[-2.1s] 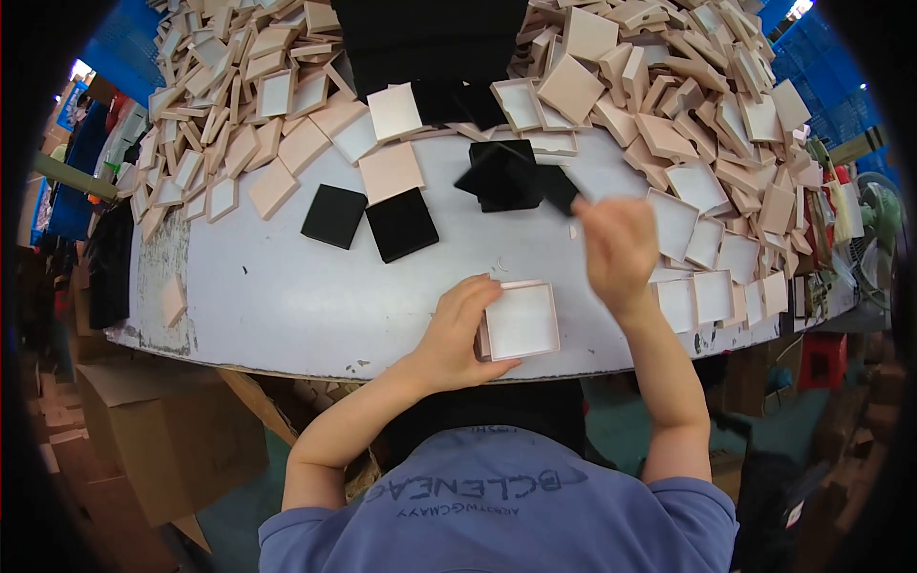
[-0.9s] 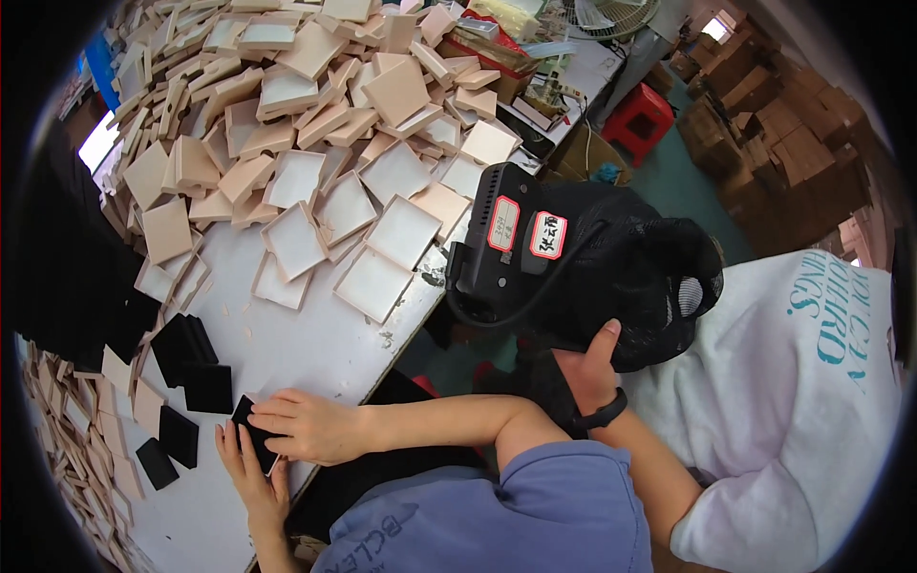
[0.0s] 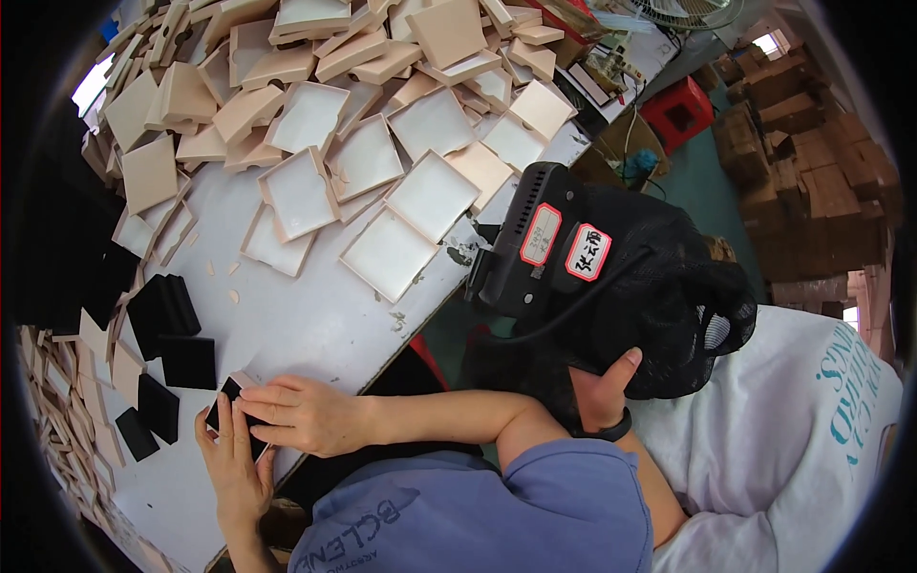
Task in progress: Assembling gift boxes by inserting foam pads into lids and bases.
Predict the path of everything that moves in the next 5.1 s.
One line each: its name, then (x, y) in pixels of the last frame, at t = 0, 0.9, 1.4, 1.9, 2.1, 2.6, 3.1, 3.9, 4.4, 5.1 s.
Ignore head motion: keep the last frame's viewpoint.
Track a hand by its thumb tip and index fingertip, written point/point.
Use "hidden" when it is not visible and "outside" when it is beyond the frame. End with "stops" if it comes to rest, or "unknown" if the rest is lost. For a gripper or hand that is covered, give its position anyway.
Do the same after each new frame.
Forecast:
pink box base: (238, 415) (242, 419) (249, 422) (252, 416) (263, 409) (256, 406) (254, 402) (253, 406) stops
black foam pad: (235, 414) (239, 418) (246, 423) (251, 415) (261, 406) (254, 405) (253, 399) (251, 403) (253, 408) (252, 412)
left hand: (267, 448)/(233, 403) (268, 452)/(237, 405) (276, 453)/(227, 416) (288, 442)/(240, 415) (303, 426)/(255, 401) (249, 438)/(194, 427) unknown
right hand: (284, 439)/(257, 427) (285, 439)/(261, 429) (286, 441)/(265, 432) (292, 432)/(266, 421) (311, 413)/(279, 409) (305, 396)/(277, 393) (309, 390)/(274, 382) (309, 389)/(276, 385) (307, 391)/(276, 388) (299, 273)/(286, 257)

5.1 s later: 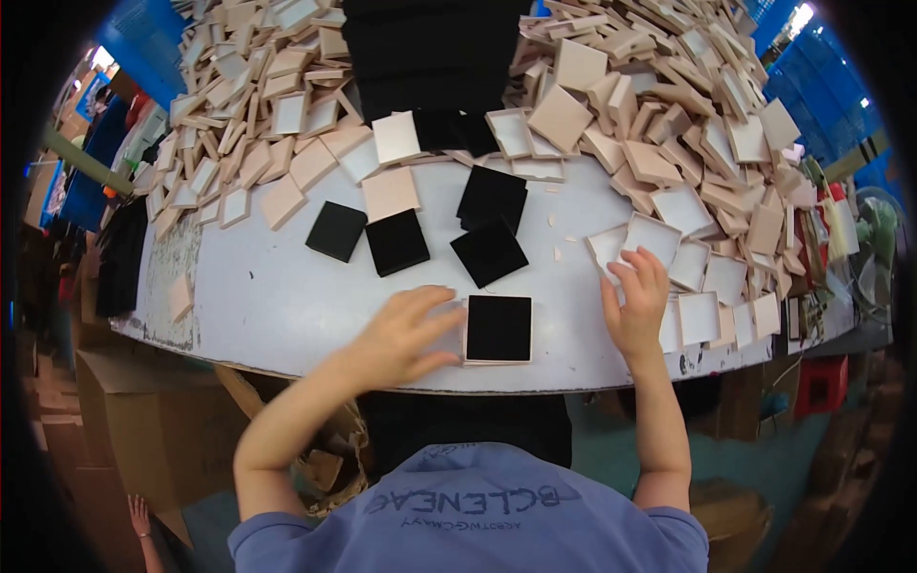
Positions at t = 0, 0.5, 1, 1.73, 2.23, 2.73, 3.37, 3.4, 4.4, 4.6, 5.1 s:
pink box lid: (652, 241) (618, 238) (503, 328) (503, 330) (503, 330) hidden hidden hidden hidden hidden hidden
pink box base: (390, 193) (390, 193) (390, 193) (390, 193) (396, 187) (516, 341) (519, 328) stops
black foam pad: (489, 252) (489, 252) (489, 252) (489, 252) (487, 249) (494, 237) (497, 224) (502, 220) (513, 330) stops
pink box lid: (608, 249) (608, 249) (608, 249) (608, 249) (608, 249) (608, 249) (608, 249) (608, 249) (611, 243) (610, 252) (562, 273)
left hand: (445, 350)/(455, 307) (493, 365)/(487, 314) (496, 371)/(472, 292) (417, 219)/(411, 189) (383, 217)/(405, 163) (508, 379)/(509, 343) (515, 368)/(514, 335) (516, 368)/(515, 334) (520, 364)/(543, 318) (516, 368)/(539, 319) (512, 369)/(531, 344)
right hand: (606, 286)/(613, 269) (638, 254)/(636, 257) (515, 277)/(525, 288) (534, 272)/(506, 242) (519, 258)/(501, 238) (540, 263)/(520, 240) (543, 246)/(527, 231) (550, 250)/(536, 233) (612, 266)/(615, 251) (628, 244)/(626, 251) (572, 305)/(573, 243)

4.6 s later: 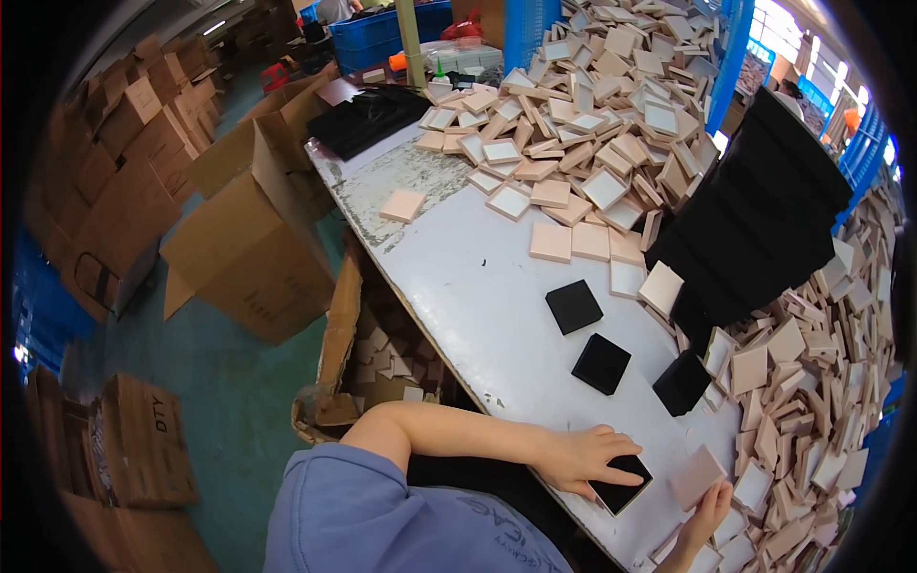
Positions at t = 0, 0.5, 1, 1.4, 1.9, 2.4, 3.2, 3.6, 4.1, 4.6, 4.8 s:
pink box base: (619, 481) (620, 478) (615, 480) (623, 474) (616, 481) (592, 468) hidden hidden hidden hidden hidden
black foam pad: (619, 480) (620, 475) (597, 475) (606, 478) hidden hidden hidden hidden hidden hidden hidden
pink box lid: (698, 477) (662, 465) (621, 476) (635, 470) (617, 475) (596, 462) hidden hidden hidden hidden hidden
pink box base: (550, 241) (550, 241) (550, 241) (550, 241) (550, 241) (550, 241) (556, 245) (554, 246) (577, 423) (577, 432) (579, 431)
black foam pad: (600, 364) (600, 364) (600, 364) (600, 364) (600, 364) (600, 364) (631, 365) (630, 364) (599, 412) (576, 430) (578, 430)
left hand: (587, 499)/(636, 482) (586, 497)/(615, 493) (589, 491)/(642, 450) (587, 489)/(645, 454) (581, 489)/(641, 461) (555, 484)/(599, 446) (547, 271)/(552, 238) (556, 268)/(565, 224) (546, 446)/(581, 382) (545, 454)/(582, 415) (547, 454)/(591, 431)
right hand: (709, 481)/(703, 484) (642, 490)/(683, 452) (592, 505)/(636, 456) (599, 504)/(640, 464) (590, 505)/(623, 467) (586, 501)/(636, 450) (622, 391)/(640, 360) (626, 386)/(632, 374) (601, 445)/(604, 431) (724, 385)/(739, 376) (737, 381)/(755, 367)

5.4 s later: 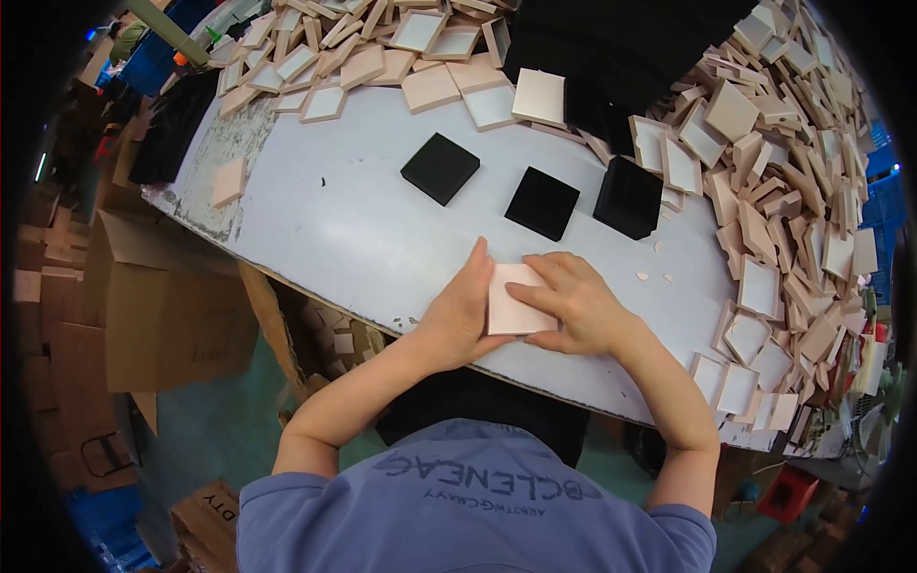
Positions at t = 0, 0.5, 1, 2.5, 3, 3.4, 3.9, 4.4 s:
pink box base: (519, 304) (522, 303) (517, 283) hidden hidden hidden hidden hidden
pink box lid: (521, 298) (523, 301) (516, 280) hidden hidden hidden hidden hidden
pink box base: (430, 87) (430, 87) (430, 87) (532, 300) (514, 299) (513, 288) stops
black foam pad: (542, 202) (542, 202) (542, 202) (581, 248) (518, 294) (514, 285) (508, 284) hidden
pink box lid: (682, 166) (682, 166) (682, 166) (682, 166) (682, 166) (685, 171) (566, 241) (513, 283)
left hand: (511, 342)/(486, 249) (500, 346)/(501, 270) (489, 316)/(493, 260) (518, 330)/(516, 250) (503, 333)/(495, 244) (492, 322)/(493, 250) (489, 321)/(495, 262) (488, 327)/(483, 236)
right hand: (535, 338)/(515, 290) (612, 297)/(622, 260) (583, 328)/(576, 289) (605, 279)/(596, 261) (531, 334)/(523, 323) (696, 201)/(699, 190) (601, 217)/(597, 208) (524, 249)/(525, 246)

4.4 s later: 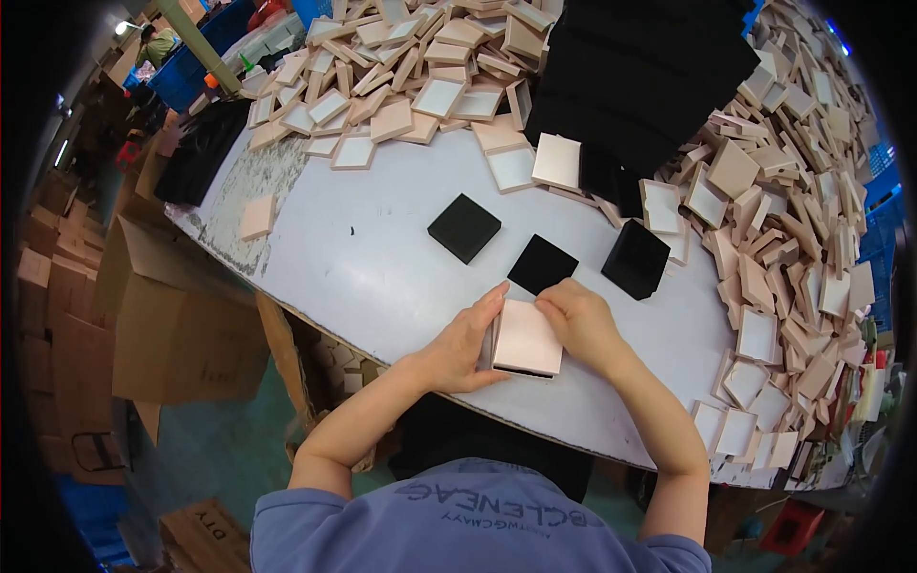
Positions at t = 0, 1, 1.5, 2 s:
pink box base: (513, 168) (511, 169) (534, 354) (533, 352)
black foam pad: (542, 266) (542, 266) (543, 263) (570, 274)
left hand: (502, 377)/(502, 295) (495, 195)/(492, 185) (498, 379)/(489, 366) (513, 388)/(507, 360)
right hand: (538, 307)/(539, 304) (532, 296)/(544, 245) (541, 291)/(555, 259) (584, 308)/(582, 297)

